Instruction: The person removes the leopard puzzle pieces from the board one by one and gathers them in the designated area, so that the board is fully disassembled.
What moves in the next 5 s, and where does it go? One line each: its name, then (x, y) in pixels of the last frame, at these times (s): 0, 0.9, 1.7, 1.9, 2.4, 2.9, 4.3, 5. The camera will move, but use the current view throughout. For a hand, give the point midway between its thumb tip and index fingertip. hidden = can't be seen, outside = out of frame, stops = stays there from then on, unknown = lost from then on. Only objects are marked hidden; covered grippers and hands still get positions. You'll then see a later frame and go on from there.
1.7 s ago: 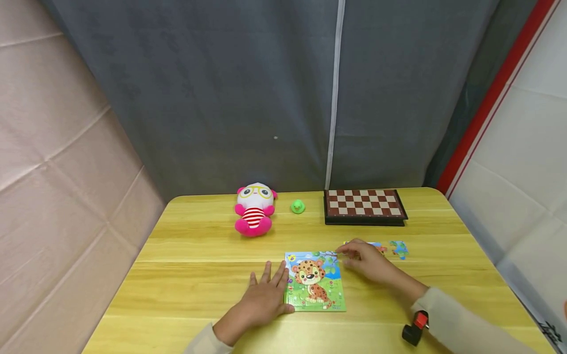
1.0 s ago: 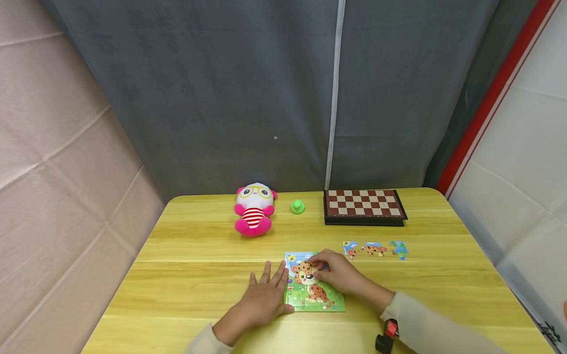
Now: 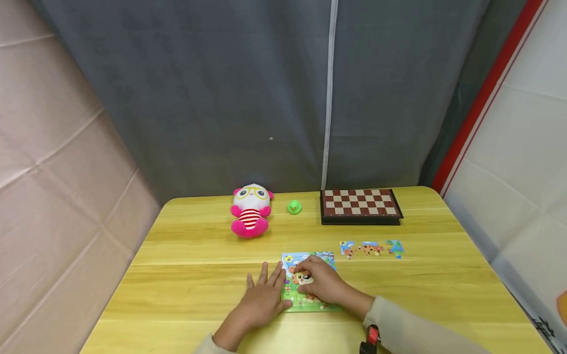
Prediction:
puzzle piece with flowers and leopard cheek: (293, 279) (294, 278) (293, 277) (293, 277) (294, 277) (296, 274) (327, 274) (350, 272)
right hand: (294, 284) (295, 283) (295, 280) (295, 278) (295, 275) (299, 272) (330, 267) (352, 268)

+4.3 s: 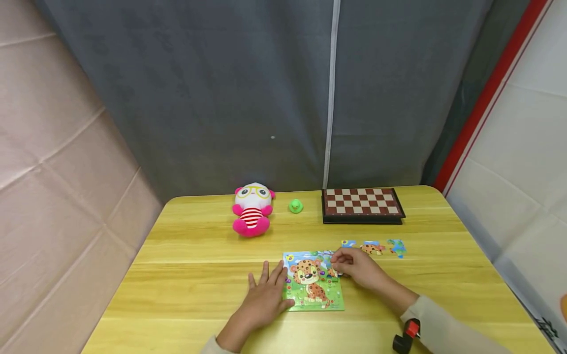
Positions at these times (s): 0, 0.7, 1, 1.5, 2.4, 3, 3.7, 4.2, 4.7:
puzzle piece with flowers and leopard cheek: (329, 273) (352, 272) (353, 271) (354, 271) stops
right hand: (332, 267) (354, 267) (356, 267) (357, 267) (357, 268) (355, 267) (345, 264) (335, 267) (323, 270)

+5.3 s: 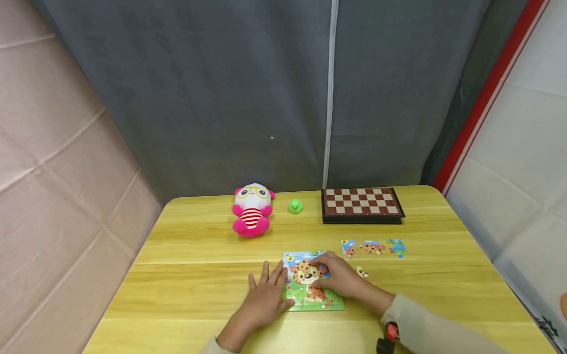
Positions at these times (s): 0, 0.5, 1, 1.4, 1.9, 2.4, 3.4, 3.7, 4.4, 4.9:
puzzle piece with leopard nose: (312, 277) (312, 277) (312, 276) (312, 275) (311, 275) (313, 274) (329, 271) (337, 269) (357, 270) (373, 268)
right hand: (310, 275) (309, 282) (309, 282) (310, 278) (311, 273) (313, 270) (327, 266) (336, 265) (357, 263) (373, 261)

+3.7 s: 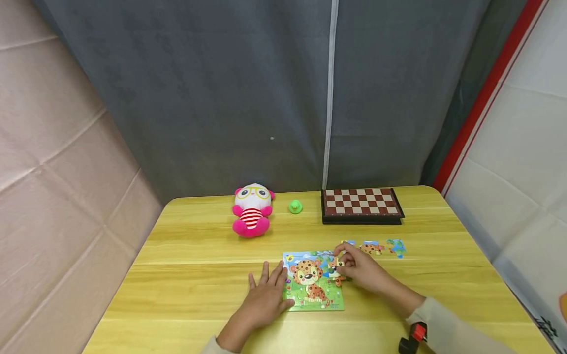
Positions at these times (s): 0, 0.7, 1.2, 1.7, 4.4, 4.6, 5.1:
puzzle piece with leopard nose: (337, 269) (357, 270) (372, 269) (381, 270) stops
right hand: (336, 265) (357, 263) (373, 262) (380, 263) (379, 264) (376, 263) (362, 264)

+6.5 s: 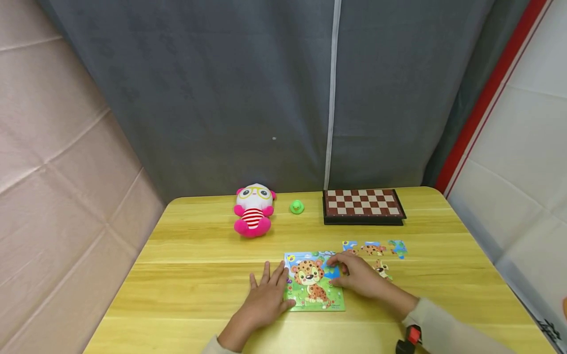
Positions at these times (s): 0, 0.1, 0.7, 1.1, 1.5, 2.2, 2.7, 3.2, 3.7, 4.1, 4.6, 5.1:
puzzle piece with blue pond and grass: (331, 276) (331, 276) (331, 276) (331, 276) (331, 276) (330, 274) (332, 271) (344, 271) (361, 271) (376, 271) (393, 272) (405, 272)
right hand: (329, 276) (327, 278) (325, 283) (324, 281) (323, 280) (323, 277) (330, 273) (343, 271) (360, 267) (376, 266) (392, 267) (403, 270)

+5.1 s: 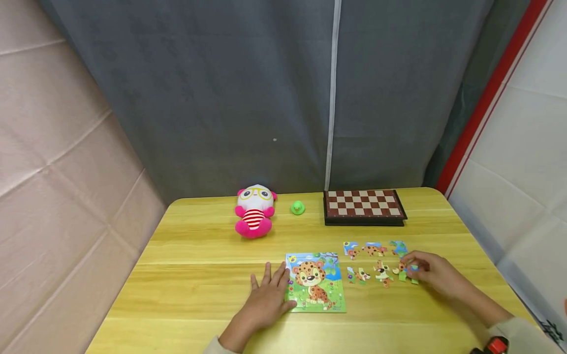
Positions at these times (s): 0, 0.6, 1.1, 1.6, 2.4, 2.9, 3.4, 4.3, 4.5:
right hand: (404, 270) (404, 272) (403, 272) (403, 273) (402, 270) (393, 266) (371, 267) (330, 279) (321, 284)

